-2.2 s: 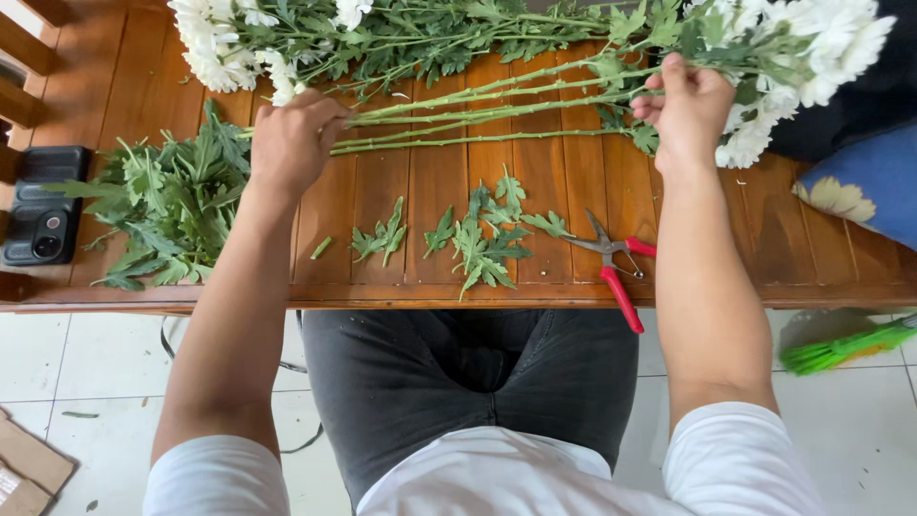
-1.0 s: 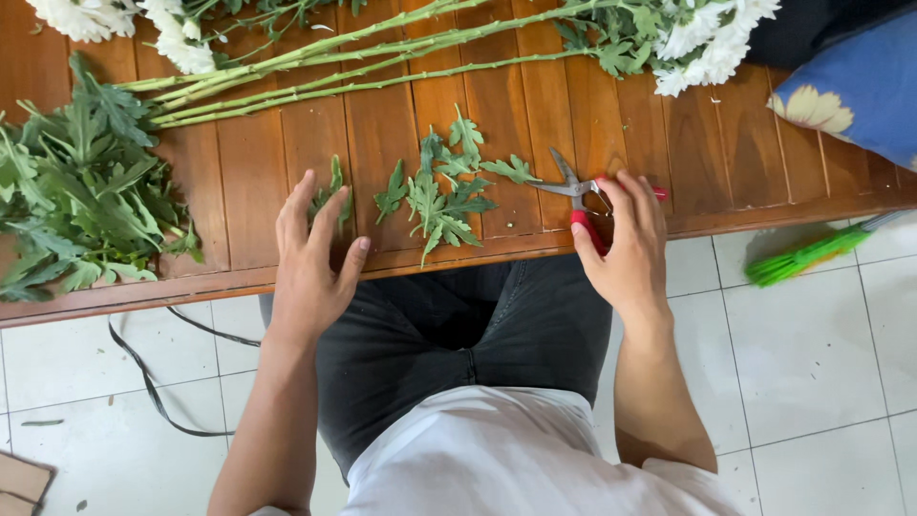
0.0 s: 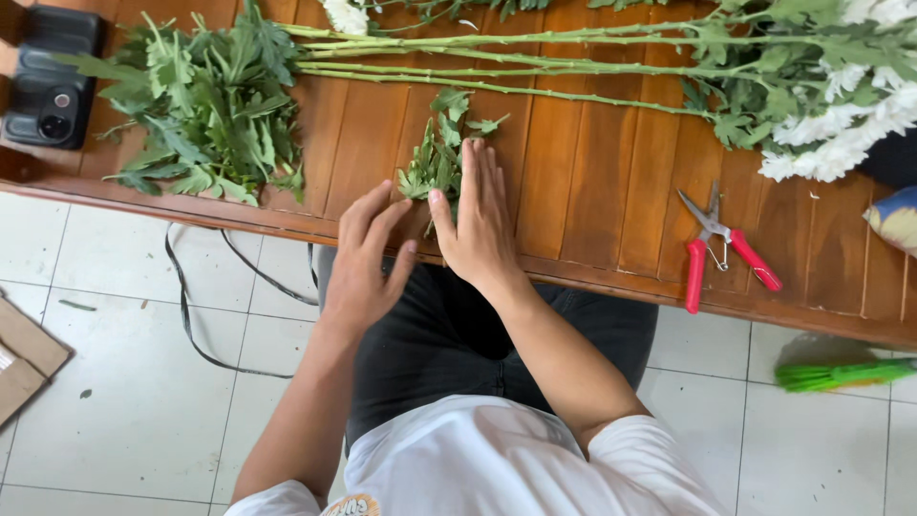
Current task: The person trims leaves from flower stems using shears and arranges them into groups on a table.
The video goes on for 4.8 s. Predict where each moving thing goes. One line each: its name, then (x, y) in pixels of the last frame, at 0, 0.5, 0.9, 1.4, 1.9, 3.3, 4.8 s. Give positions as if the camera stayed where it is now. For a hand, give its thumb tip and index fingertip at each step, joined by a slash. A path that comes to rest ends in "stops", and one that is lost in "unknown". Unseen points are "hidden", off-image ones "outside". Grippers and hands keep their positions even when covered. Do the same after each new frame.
small cluster of cut leaves: (441, 151) (436, 151) (361, 131) (353, 142) (328, 124) (227, 69) hidden
left hand: (411, 239)/(408, 200) (472, 250)/(481, 213) (372, 203)/(378, 173) (467, 212)/(465, 204) (387, 159)/(396, 146) (291, 111)/(285, 113) outside
right hand: (432, 190)/(470, 142) (475, 138)/(481, 106) (455, 143)/(437, 103) (539, 167)/(529, 151) (522, 168)/(508, 158) (503, 166)/(485, 163) outside

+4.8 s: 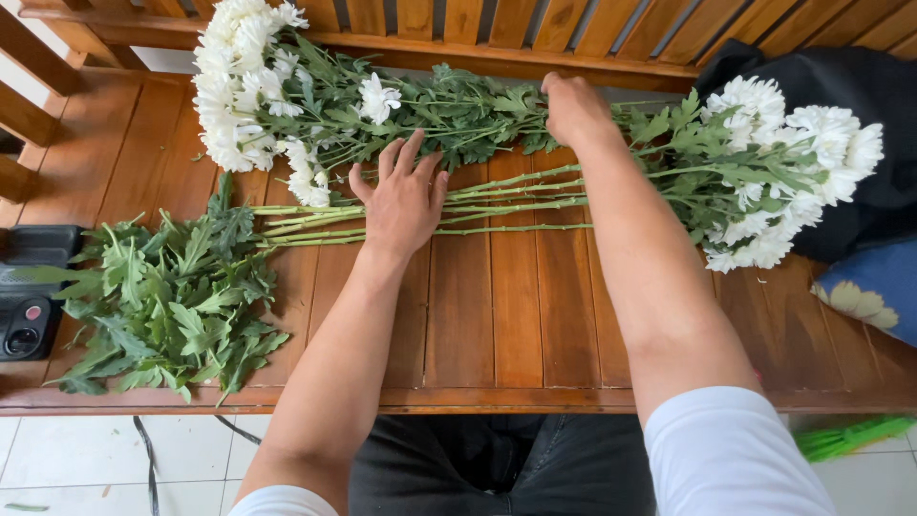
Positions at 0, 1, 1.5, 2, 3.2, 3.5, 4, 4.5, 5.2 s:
leafy white chrysanthemum stem: (458, 100) (452, 21) (439, 5) outside (617, 369) (673, 411) (715, 376) (659, 310) (641, 344)
left hand: (443, 174)/(440, 161) (427, 175)/(409, 113) (424, 179)/(410, 121) (419, 160)/(405, 114) outside outside (424, 504)/(427, 484) (386, 423)/(401, 411) (376, 449)/(397, 434)
right hand: (564, 125)/(548, 90) (598, 11)/outside unknown

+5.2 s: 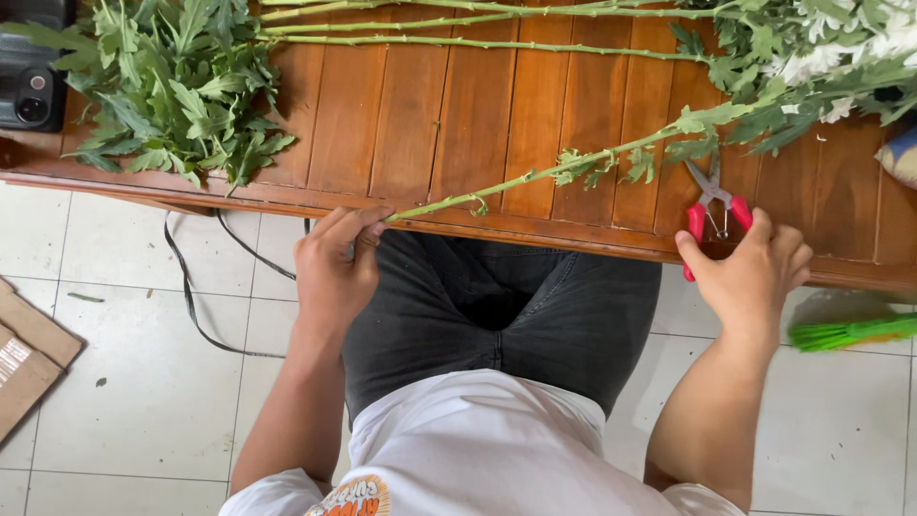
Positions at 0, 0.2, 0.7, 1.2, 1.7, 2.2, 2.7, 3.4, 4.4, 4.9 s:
red-handled shears: (718, 209) (690, 282) (521, 286) (516, 273) (506, 235) (515, 222) (513, 276) (492, 276) (527, 272) (520, 250)
leafy white chrysanthemum stem: (666, 133) (661, 139) (662, 151) (661, 150) (662, 127) (651, 119) (639, 152) (627, 173) (645, 138) (644, 143)
left hand: (372, 225)/(393, 212) (372, 233)/(391, 222) (384, 242)/(399, 239) (391, 244)/(404, 242) (385, 197)/(403, 198) (377, 193)/(395, 192) (364, 240)/(397, 238) (373, 246)/(382, 270) (364, 215)/(390, 224) (361, 219)/(384, 229)
right hand: (681, 240)/(757, 212) (667, 308)/(706, 280) (491, 330)/(539, 272) (491, 323)/(536, 263) (490, 282)/(528, 236) (505, 261)/(526, 237) (493, 327)/(530, 263) (475, 323)/(506, 275) (511, 310)/(543, 257) (500, 287)/(540, 232)

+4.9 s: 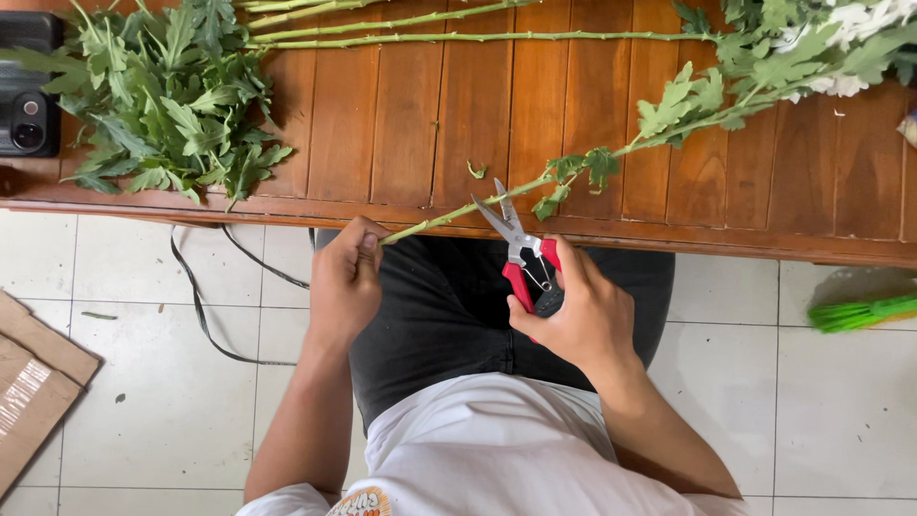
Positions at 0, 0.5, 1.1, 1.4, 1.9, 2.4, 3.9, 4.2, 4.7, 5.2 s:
red-handled shears: (527, 254) (527, 236) (541, 269) (575, 282) (589, 268) (580, 261) (651, 252) (644, 261) (645, 254) (637, 257)
leafy white chrysanthemum stem: (652, 140) (647, 141) (663, 149) (664, 152) (666, 154) (665, 151) (675, 162) (671, 147) (676, 152) (679, 155)
left hand: (364, 234)/(388, 243) (367, 233)/(388, 241) (421, 253)/(414, 251) (427, 258)/(422, 262) (420, 259)/(414, 269) (421, 254)/(413, 268) (423, 266)/(414, 284) (411, 259)/(405, 283) stops
right hand: (510, 295)/(548, 238) (519, 279)/(540, 235) (531, 323)/(553, 259) (559, 338)/(590, 277) (564, 317)/(608, 260) (565, 309)/(596, 280) (627, 301)/(667, 242) (627, 318)/(655, 255) (620, 285)/(670, 236) (619, 288)/(659, 235)

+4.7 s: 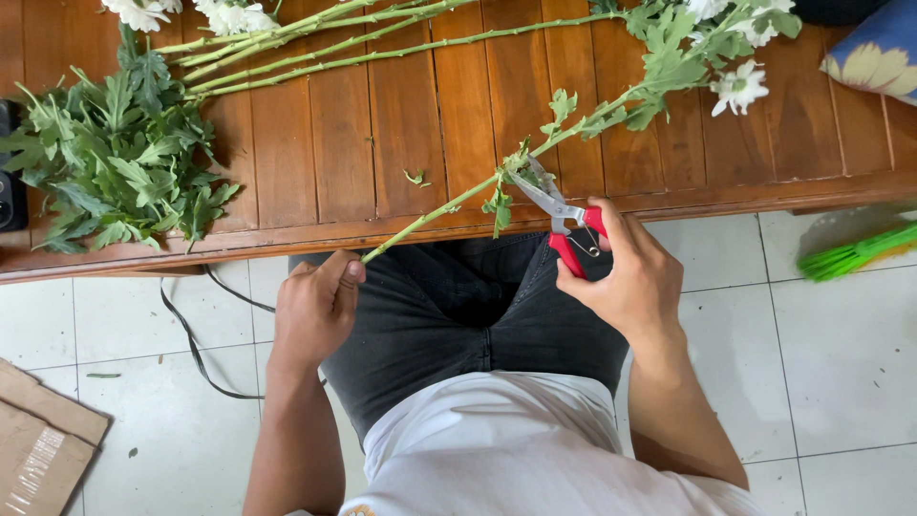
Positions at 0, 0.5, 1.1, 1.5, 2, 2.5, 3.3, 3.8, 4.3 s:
red-handled shears: (570, 222) (565, 227) (546, 236) (539, 229) (501, 165) (571, 172) (445, 86) stops
leafy white chrysanthemum stem: (587, 122) (590, 124) (591, 131) (591, 119) (586, 109) (583, 113) (602, 113) (569, 125) (583, 126)
small green leaf: hidden hidden hidden hidden (468, 253) hidden hidden hidden (457, 299)
left hand: (356, 264)/(357, 287) (356, 266)/(356, 287) (368, 270)/(369, 286) (370, 273)/(370, 288) (369, 259)/(375, 280) (363, 252)/(366, 270) (359, 242)/(357, 248) (357, 241)/(352, 247) (354, 251)/(351, 259)
right hand: (557, 257)/(590, 201) (556, 260)/(579, 202) (532, 283)/(562, 216) (532, 273)/(546, 234) (493, 216)/(508, 192) (552, 228)/(591, 152) (440, 126)/(458, 49) (476, 305)/(481, 294) (455, 299)/(458, 295)

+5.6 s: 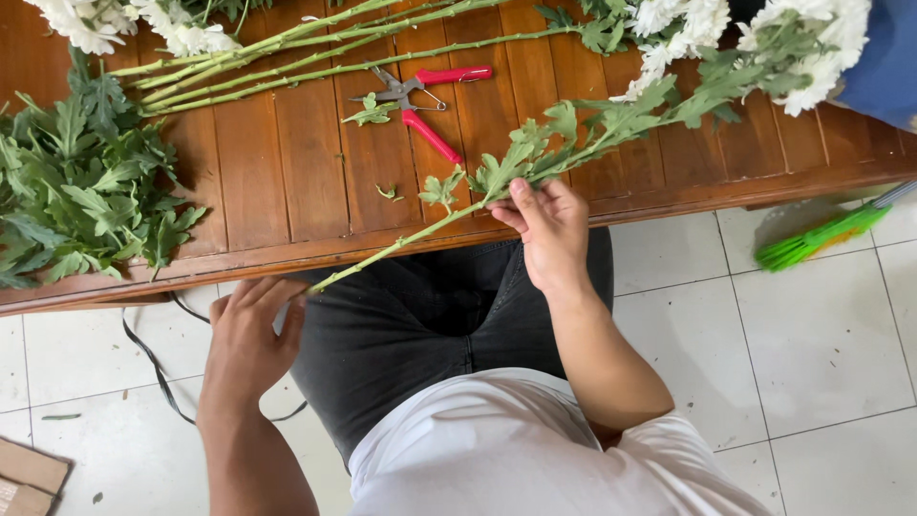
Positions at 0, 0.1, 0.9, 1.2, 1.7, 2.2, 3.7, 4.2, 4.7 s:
red-handled shears: (417, 97) (417, 97) (417, 97) (412, 92) (445, 74) (403, 151) (470, 269) (460, 268) (458, 225)
leafy white chrysanthemum stem: (573, 161) (566, 166) (531, 166) (522, 166) (527, 185) (542, 194) (506, 172) (503, 178) (506, 161)
left hand: (306, 298)/(309, 290) (306, 300)/(312, 278) (337, 277)/(344, 275) (336, 278)/(341, 277) (343, 284)/(348, 283) (340, 297)/(346, 290) (338, 276)/(341, 273) (339, 271)/(342, 272) (343, 253)/(339, 262)
right hand: (518, 184)/(516, 185) (504, 193)/(501, 192) (441, 166)/(440, 147) (423, 153)/(435, 124) (468, 112)/(478, 108) (444, 200)/(424, 204) (471, 324)/(491, 243) (461, 320)/(479, 248) (465, 261)/(466, 213)

